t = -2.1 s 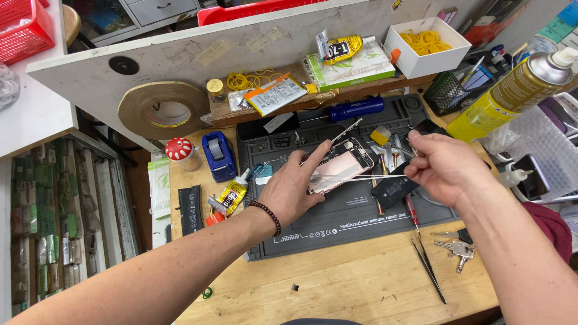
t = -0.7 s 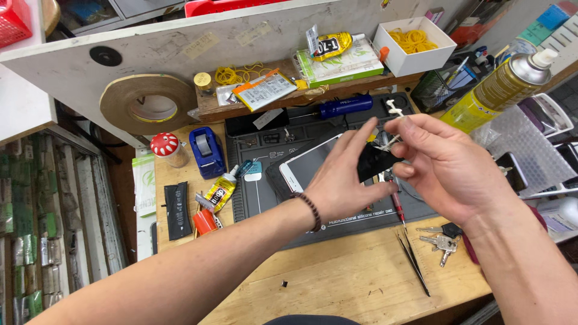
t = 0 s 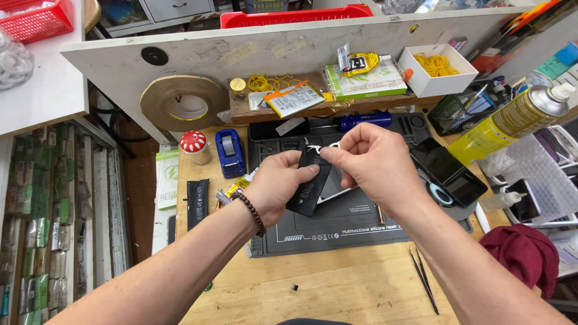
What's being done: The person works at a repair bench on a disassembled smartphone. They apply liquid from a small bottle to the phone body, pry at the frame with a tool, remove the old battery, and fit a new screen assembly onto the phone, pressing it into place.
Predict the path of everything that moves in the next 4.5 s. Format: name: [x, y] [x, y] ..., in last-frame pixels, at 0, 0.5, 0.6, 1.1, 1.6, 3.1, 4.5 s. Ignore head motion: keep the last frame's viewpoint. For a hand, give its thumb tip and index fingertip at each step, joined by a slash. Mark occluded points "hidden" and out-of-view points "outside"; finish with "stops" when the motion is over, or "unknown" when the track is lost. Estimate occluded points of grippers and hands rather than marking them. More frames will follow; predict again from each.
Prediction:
white smartphone: [334, 188] [334, 188] [334, 188] [334, 188] [348, 172] [346, 176] hidden
old black battery with white adhesive: [309, 183] [301, 176] [289, 178] [205, 195] [196, 192] [207, 194] [207, 194]
black smartphone: [449, 173] [449, 173] [449, 173] [449, 173] [449, 173] [435, 160] [461, 172]
left hand: [320, 166]/[322, 162] [317, 181]/[320, 176] [301, 186]/[304, 181] [199, 201]/[203, 192] [208, 205]/[182, 195] [339, 202]/[338, 162] [413, 246]/[407, 219]
right hand: [327, 151]/[342, 155] [313, 153]/[310, 158] [306, 148]/[303, 156] [269, 150]/[265, 143] [321, 171]/[314, 174] [405, 182]/[418, 166] [432, 203]/[441, 150]

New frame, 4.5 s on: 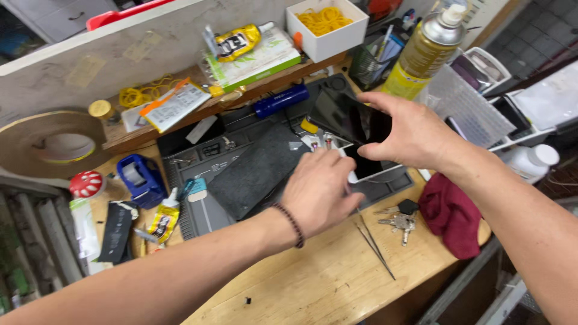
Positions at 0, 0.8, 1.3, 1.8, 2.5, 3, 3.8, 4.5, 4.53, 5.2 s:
black smartphone: [352, 119] [249, 159] [252, 160] [249, 162] [252, 165] [261, 160] [265, 154] [265, 155] [265, 155] [260, 158]
left hand: [357, 200]/[346, 176] [267, 190]/[235, 128] [259, 191]/[234, 129] [257, 199]/[228, 140] [239, 156]/[247, 150] [258, 188]/[255, 147] [259, 182]/[253, 145] [255, 182]/[250, 142] [255, 179]/[249, 142] [230, 143]/[235, 115]
right hand: [364, 153]/[361, 97] [292, 176]/[260, 131] [294, 174]/[270, 126] [294, 177]/[269, 134] [296, 179]/[269, 139] [294, 174]/[282, 140] [300, 170]/[286, 123] [302, 164]/[295, 130] [301, 161]/[295, 129] [292, 120]/[297, 112]

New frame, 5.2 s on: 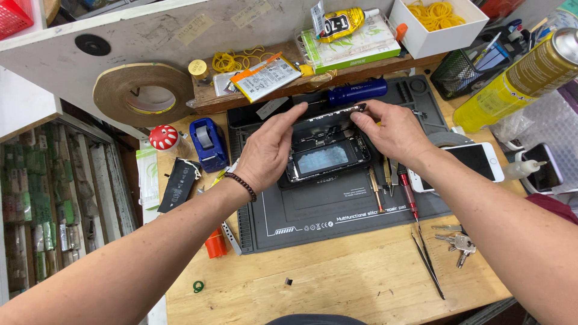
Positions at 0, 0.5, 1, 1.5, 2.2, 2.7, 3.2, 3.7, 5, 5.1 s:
black smartphone: [327, 152] [325, 152] [328, 152] [329, 150] [324, 149] [312, 148] [306, 149] [308, 148] [301, 148] [312, 149]
left hand: [291, 130]/[304, 103] [309, 184]/[306, 108] [311, 184]/[309, 105] [313, 183]/[311, 105] [312, 182]/[310, 101] [316, 178]/[307, 95] [314, 184]/[305, 97] stops
right hand: [354, 118]/[359, 110] [364, 160]/[368, 146] [355, 178]/[368, 156] [349, 166]/[362, 158] [357, 150]/[357, 138] [339, 141]/[335, 127] [338, 143]/[329, 132] [345, 138]/[335, 127] [322, 159]/[328, 135] [348, 143]/[350, 122]

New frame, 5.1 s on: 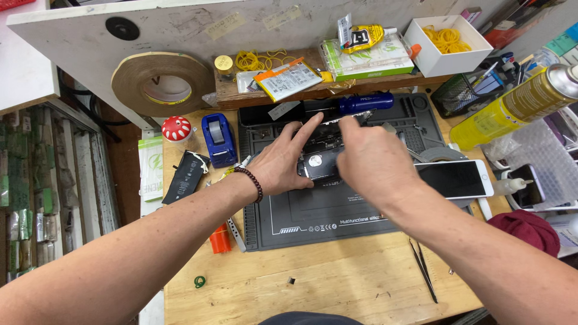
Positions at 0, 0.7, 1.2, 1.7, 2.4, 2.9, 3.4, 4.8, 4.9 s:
black smartphone: [323, 157] [339, 162] [366, 152] stops
battery with blue film: hidden [392, 149] [356, 129] [367, 138] [345, 128] [342, 141] [358, 161] [358, 170] [357, 170]
pink backing film: hidden [391, 147] [383, 142] [371, 134] [379, 145] [417, 118] [420, 122] stops
left hand: [309, 188]/[319, 113] [312, 185]/[315, 161] [360, 148]/[354, 109] [362, 166]/[364, 119] [331, 125]/[335, 106] [329, 125]/[336, 120] [342, 161]/[337, 160] [349, 138]/[352, 150] [348, 139]/[351, 149]
right hand: [350, 154]/[352, 134] [431, 147]/[423, 138] [365, 155]/[355, 155] [378, 133]/[367, 134] [411, 144]/[410, 150] [433, 130]/[439, 128] [380, 149]/[380, 143] [375, 152]/[371, 152] [374, 153]/[368, 153]

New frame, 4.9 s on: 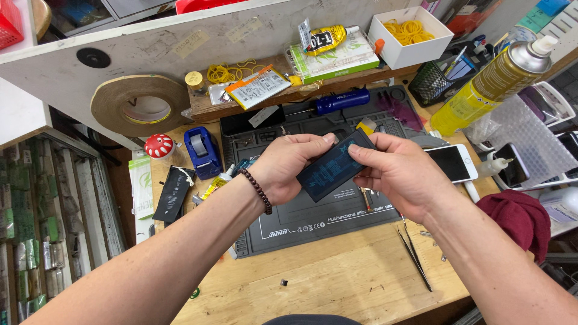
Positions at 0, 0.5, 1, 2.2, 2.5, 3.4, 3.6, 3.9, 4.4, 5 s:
black smartphone: [332, 145] [332, 145] [332, 145] [315, 154] [305, 153] [308, 158] [310, 155] [310, 156] [309, 156] [304, 160]
battery with blue film: [336, 165] [330, 167] [326, 173] [322, 167] [309, 160] [309, 164] [308, 164] [308, 167] stops
left hand: [330, 137]/[334, 145] [327, 162]/[327, 148] [316, 148]/[320, 162] [306, 135]/[305, 135] [301, 131]/[299, 125] [318, 145]/[307, 124] [316, 147]/[305, 125] [314, 148]/[305, 123] [314, 148]/[306, 121] [305, 134]/[307, 120]
right hand: [355, 147]/[351, 148] [353, 153]/[366, 127] [352, 176]/[345, 165] [348, 170]/[344, 163] [330, 163]/[327, 158] [325, 168]/[323, 164] [325, 171]/[323, 166] [326, 174]/[322, 167] [329, 178]/[319, 163] [326, 169]/[321, 158]

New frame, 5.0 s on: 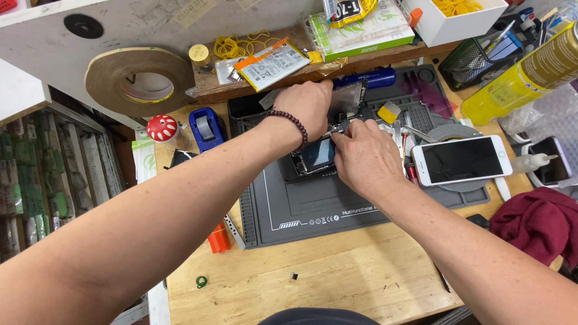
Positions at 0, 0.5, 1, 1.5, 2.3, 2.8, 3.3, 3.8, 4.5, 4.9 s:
black smartphone: [323, 146] [325, 147] [323, 145] [334, 139] [329, 142] [325, 140] [331, 142] [330, 139] [333, 137] [333, 133]
battery with blue film: [318, 154] [320, 155] [319, 155] [334, 148] [327, 149] [324, 149] [329, 148] stops
left hand: [319, 114]/[321, 99] [313, 123]/[329, 117] [312, 125]/[328, 117] [305, 124]/[315, 113] [305, 126]/[309, 117] [306, 126]/[311, 117] [306, 126]/[313, 116] [307, 127]/[313, 115] [307, 127]/[312, 117] [311, 99]/[316, 115]
right hand: [341, 153]/[336, 140] [339, 154]/[337, 137] [339, 151]/[341, 147] [375, 134]/[380, 120] [316, 167]/[348, 124] [312, 168]/[339, 130] [331, 158]/[355, 125] [321, 149]/[355, 126] [307, 172]/[329, 143] [301, 179]/[310, 144]

